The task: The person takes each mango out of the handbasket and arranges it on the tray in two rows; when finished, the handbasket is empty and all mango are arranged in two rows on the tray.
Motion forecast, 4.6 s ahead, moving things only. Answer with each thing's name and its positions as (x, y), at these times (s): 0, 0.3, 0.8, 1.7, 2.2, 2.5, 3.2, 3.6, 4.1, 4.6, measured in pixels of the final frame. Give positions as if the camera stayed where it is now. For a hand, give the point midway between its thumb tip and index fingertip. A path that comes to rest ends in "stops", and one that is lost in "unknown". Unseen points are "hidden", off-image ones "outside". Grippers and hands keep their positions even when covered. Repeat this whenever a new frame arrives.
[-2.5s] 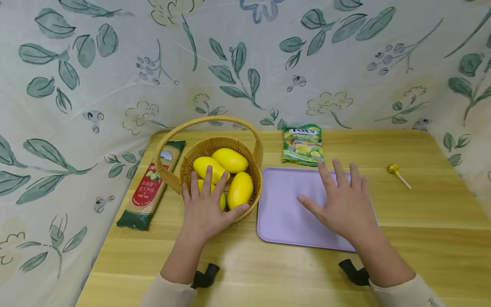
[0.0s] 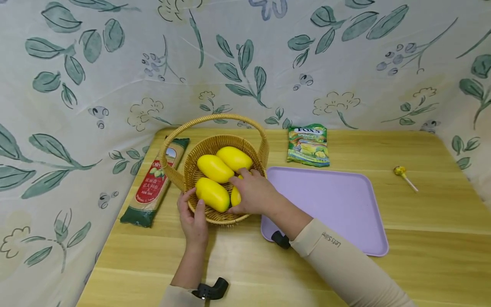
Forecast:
yellow mango: (236, 195) (236, 196) (234, 193) (258, 226) (290, 191) (287, 174) (276, 169) (275, 169) (277, 171) (277, 173)
right hand: (232, 196) (232, 197) (230, 194) (251, 227) (287, 190) (285, 172) (276, 167) (276, 168) (279, 171) (280, 173)

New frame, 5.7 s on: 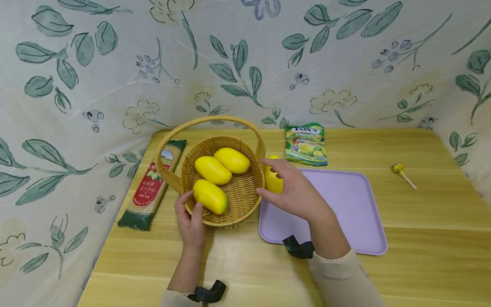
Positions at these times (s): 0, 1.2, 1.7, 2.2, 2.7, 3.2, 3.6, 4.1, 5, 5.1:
yellow mango: (209, 196) (206, 196) (206, 195) (206, 195) (206, 195) (206, 194) (211, 186) (224, 197) (290, 196) (297, 186)
right hand: (262, 177) (203, 201) (202, 202) (203, 202) (204, 202) (205, 201) (212, 189) (224, 201) (292, 194) (298, 183)

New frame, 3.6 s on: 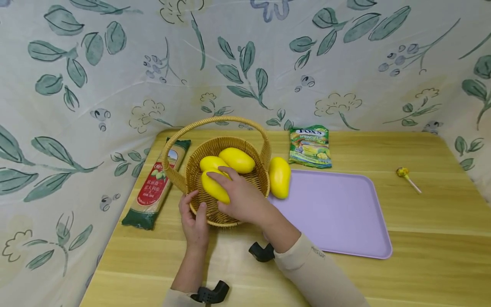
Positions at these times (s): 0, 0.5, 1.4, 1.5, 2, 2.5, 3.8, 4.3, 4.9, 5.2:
yellow mango: (216, 186) (229, 197) (296, 197) (303, 188) (318, 168) (326, 171) (320, 182) stops
right hand: (217, 189) (230, 201) (298, 195) (304, 185) (321, 164) (331, 164) (329, 168) (330, 172) stops

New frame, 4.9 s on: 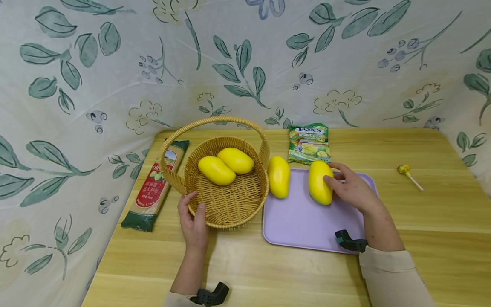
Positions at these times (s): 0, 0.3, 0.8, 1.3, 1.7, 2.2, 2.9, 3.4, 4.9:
right hand: (331, 171) (332, 170) (330, 164) (274, 193) (227, 199) (206, 169) (209, 170) (212, 171) (211, 178)

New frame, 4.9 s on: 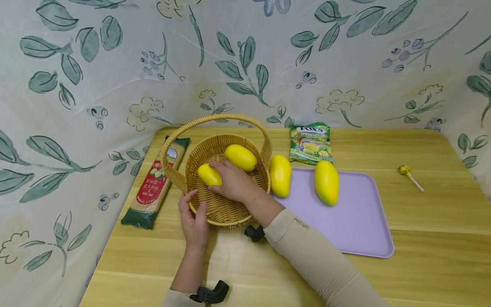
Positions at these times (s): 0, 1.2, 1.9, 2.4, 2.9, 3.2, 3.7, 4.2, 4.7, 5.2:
yellow mango: (211, 175) (232, 171) (269, 209) (289, 204) (285, 209) (282, 214) (277, 218) (277, 217) (278, 217) (275, 209)
right hand: (212, 176) (231, 167) (265, 208) (286, 190) (282, 197) (279, 200) (275, 205) (276, 204) (276, 205) (278, 196)

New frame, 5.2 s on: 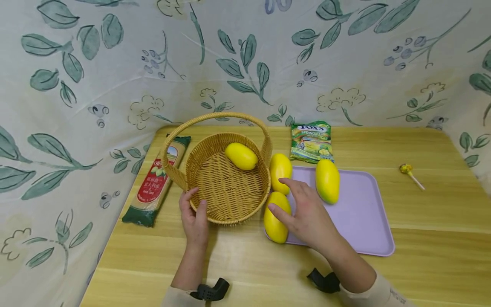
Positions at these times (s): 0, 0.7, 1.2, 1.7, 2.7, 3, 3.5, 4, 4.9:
yellow mango: (241, 156) (241, 156) (241, 156) (235, 152) (229, 157) (227, 157) (226, 158) (220, 156) (232, 186)
right hand: (278, 194) (225, 191) (214, 156) (227, 147) (230, 156) (230, 158) (230, 156) (223, 155) (238, 175)

